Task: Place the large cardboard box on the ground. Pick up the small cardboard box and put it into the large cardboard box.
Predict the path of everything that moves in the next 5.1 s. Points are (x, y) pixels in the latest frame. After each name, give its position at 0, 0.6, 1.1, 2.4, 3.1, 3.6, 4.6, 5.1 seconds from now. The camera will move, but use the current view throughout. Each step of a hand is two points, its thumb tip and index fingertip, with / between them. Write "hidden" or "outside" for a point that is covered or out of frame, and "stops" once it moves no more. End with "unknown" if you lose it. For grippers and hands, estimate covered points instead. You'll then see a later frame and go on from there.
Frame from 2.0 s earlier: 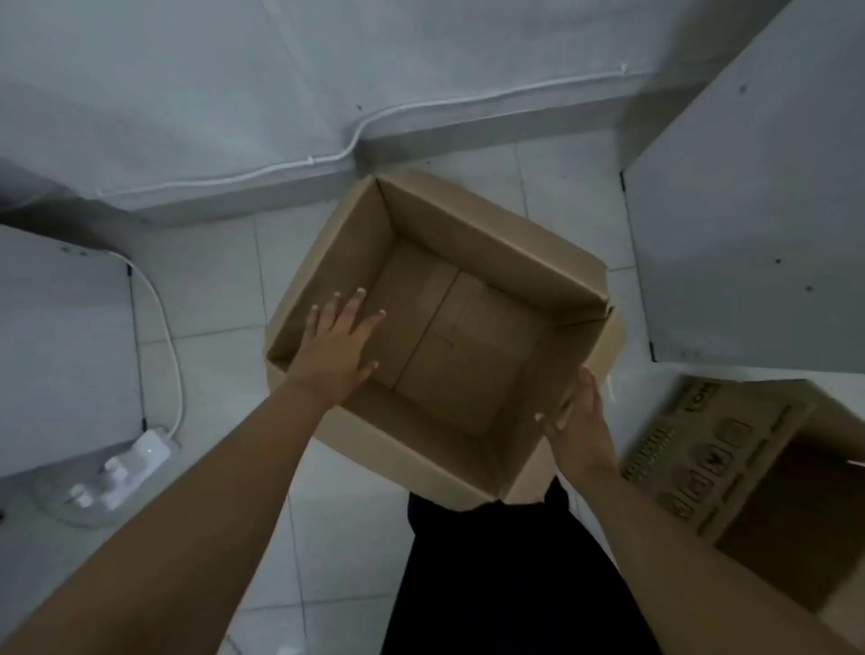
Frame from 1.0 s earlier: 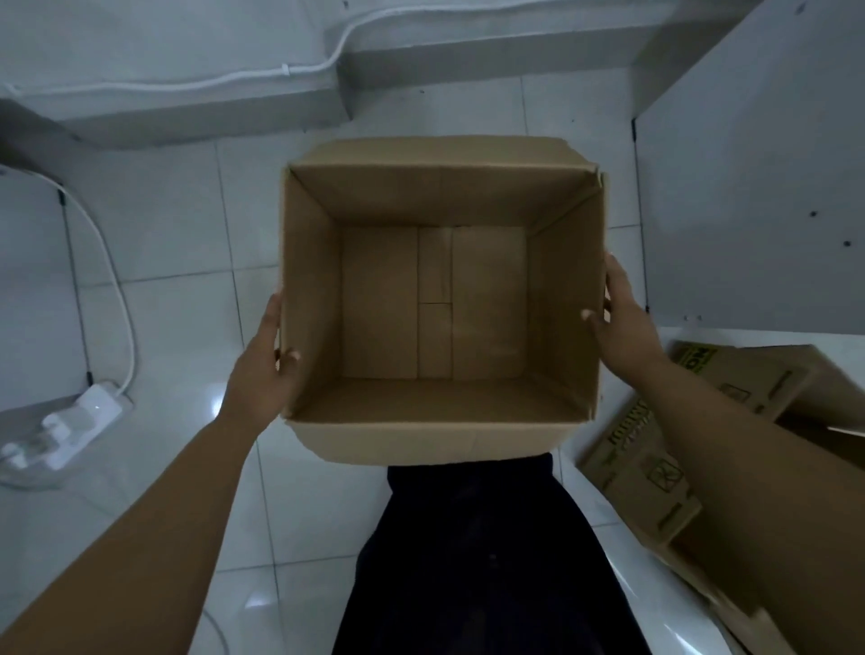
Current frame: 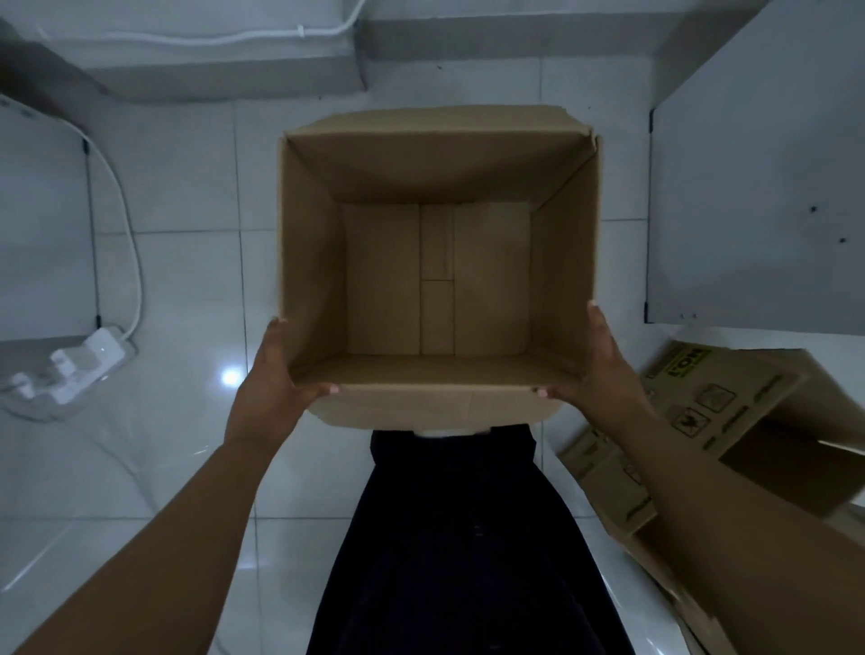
large plain cardboard box: (439, 270) (423, 260) stops
small open cardboard box with black print: (723, 439) (723, 439) (723, 439) (695, 456) (689, 487) (687, 473) (695, 473) (695, 473)
cardboard box with red fragile tape: (696, 624) (696, 624) (696, 624) (696, 624) (696, 624) (696, 624) (791, 597) (788, 589)
left hand: (341, 386)/(283, 316) (426, 414)/(393, 375) (556, 575)/(534, 532) (632, 536)/(592, 496) (604, 520)/(595, 464) (591, 499)/(590, 446) outside/(698, 611) (711, 643)/(675, 603)
right hand: (537, 391)/(592, 299) (593, 397)/(600, 360) (691, 596)/(693, 553) (854, 486)/outside (787, 558)/(850, 520) (782, 547)/(839, 505) outside outside

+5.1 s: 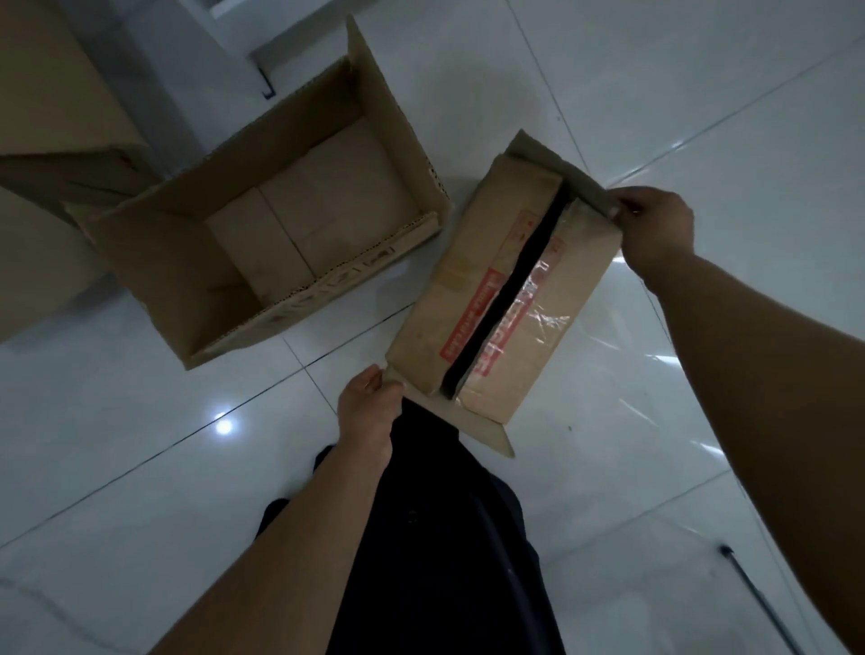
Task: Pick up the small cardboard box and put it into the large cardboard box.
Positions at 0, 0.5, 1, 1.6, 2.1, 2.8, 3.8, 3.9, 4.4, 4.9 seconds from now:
small open cardboard box with black print: (270, 209) (270, 209) (270, 209) (270, 209) (287, 204) (254, 219) outside outside outside outside
cardboard box with red fragile tape: (503, 290) (528, 290) (520, 293) (529, 272) stops
left hand: (402, 385)/(379, 370) (420, 339)/(388, 295) (380, 365)/(360, 315) (208, 328)/(201, 305) (147, 228)/(73, 172) (67, 253)/(39, 234) unknown
right hand: (619, 211)/(604, 197) (684, 270)/(662, 231) (674, 275)/(655, 241) (459, 222)/(464, 180) (407, 204)/(441, 145) (415, 205)/(414, 159) unknown

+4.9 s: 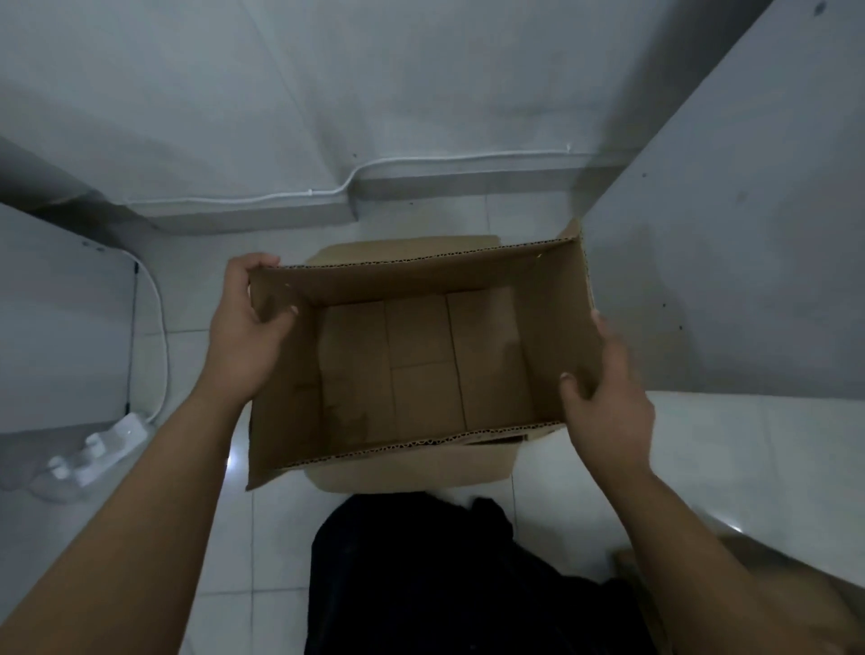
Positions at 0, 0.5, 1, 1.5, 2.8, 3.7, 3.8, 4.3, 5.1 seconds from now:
small open cardboard box with black print: (419, 358) (399, 354) (407, 366) (411, 369) (420, 348) (427, 356) stops
left hand: (295, 308)/(280, 261) (274, 296)/(258, 267) (289, 334)/(281, 294) (305, 341)/(298, 319) (394, 380)/(378, 340) (383, 389)/(372, 356) (384, 385)/(374, 354) (393, 408)/(386, 356) (379, 376)/(378, 340)
right hand: (565, 374)/(596, 313) (529, 379)/(530, 309) (523, 381)/(523, 328) (519, 383)/(521, 336) (440, 348)/(440, 309) (448, 340)/(450, 294) (449, 340)/(453, 296) (452, 342)/(452, 302) (474, 348)/(456, 314)

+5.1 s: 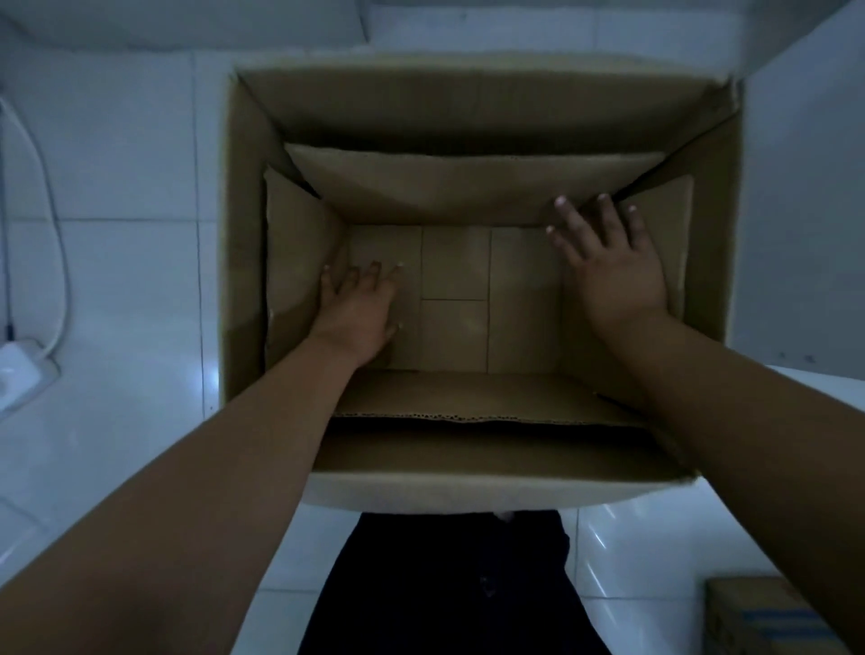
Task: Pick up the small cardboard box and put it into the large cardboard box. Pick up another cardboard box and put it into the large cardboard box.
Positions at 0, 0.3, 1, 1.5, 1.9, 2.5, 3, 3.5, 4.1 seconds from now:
small open cardboard box with black print: (476, 284) (469, 281) (446, 239) stops
cardboard box with red fragile tape: (768, 617) (768, 617) (768, 617) (768, 617) (768, 617) outside outside outside outside
left hand: (397, 316)/(397, 256) (406, 320)/(384, 247) (566, 525)/(536, 450) outside outside outside outside outside unknown
right hand: (566, 281)/(545, 216) (574, 281)/(546, 208) (648, 507)/(661, 435) outside outside outside outside outside unknown

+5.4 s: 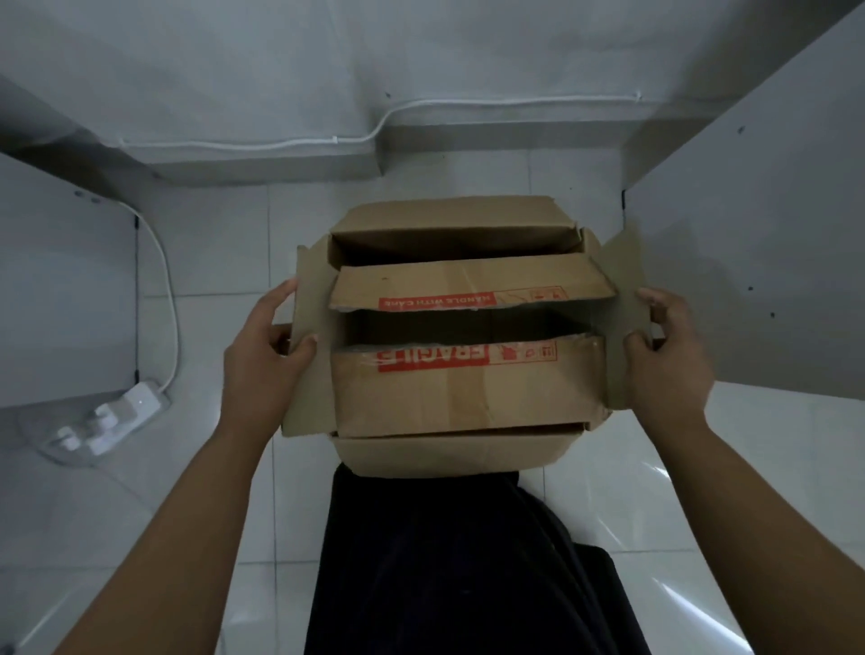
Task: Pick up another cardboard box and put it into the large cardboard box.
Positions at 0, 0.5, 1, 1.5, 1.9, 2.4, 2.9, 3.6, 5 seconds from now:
cardboard box with red fragile tape: (469, 344) (455, 314) (453, 300) (451, 336) (449, 343) (452, 336) (452, 334) (447, 326) (444, 344)
left hand: (315, 331)/(294, 274) (311, 281)/(295, 229) (298, 271)/(288, 218) (324, 348)/(312, 289) (333, 368)/(324, 315) (342, 358)/(337, 321) (416, 360)/(419, 339) (424, 373)/(419, 336) (424, 389)/(420, 326)
right hand: (641, 332)/(644, 292) (616, 281)/(613, 244) (624, 270)/(618, 230) (599, 343)/(602, 310) (599, 356)/(594, 322) (572, 357)/(573, 325) (502, 344)/(506, 302) (508, 261)/(522, 238) (474, 329)/(483, 278)

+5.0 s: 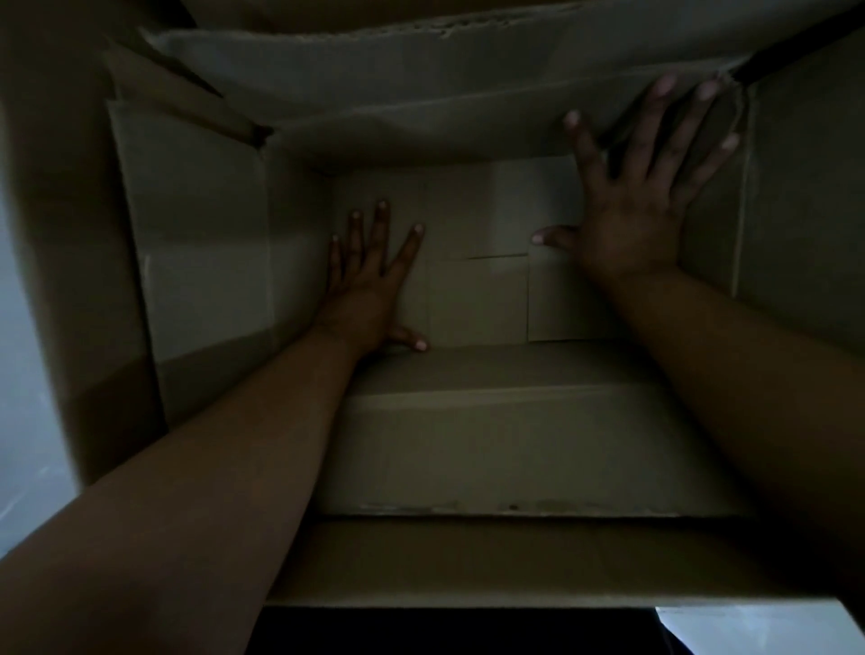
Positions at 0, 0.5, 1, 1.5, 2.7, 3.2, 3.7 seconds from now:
large plain cardboard box: (453, 317) (453, 317) (453, 317) (453, 317) outside outside outside
small open cardboard box with black print: (510, 482) (510, 482) (510, 482) (510, 482) outside outside outside
cardboard box with red fragile tape: (466, 263) (501, 252) (537, 210) (534, 219) outside outside outside
left hand: (423, 349)/(418, 223) (429, 315)/(419, 200) (405, 262)/(281, 66) (221, 211)/outside outside outside outside
right hand: (533, 233)/(576, 100) (552, 242)/(599, 108) (675, 214)/outside (848, 255)/outside outside outside outside

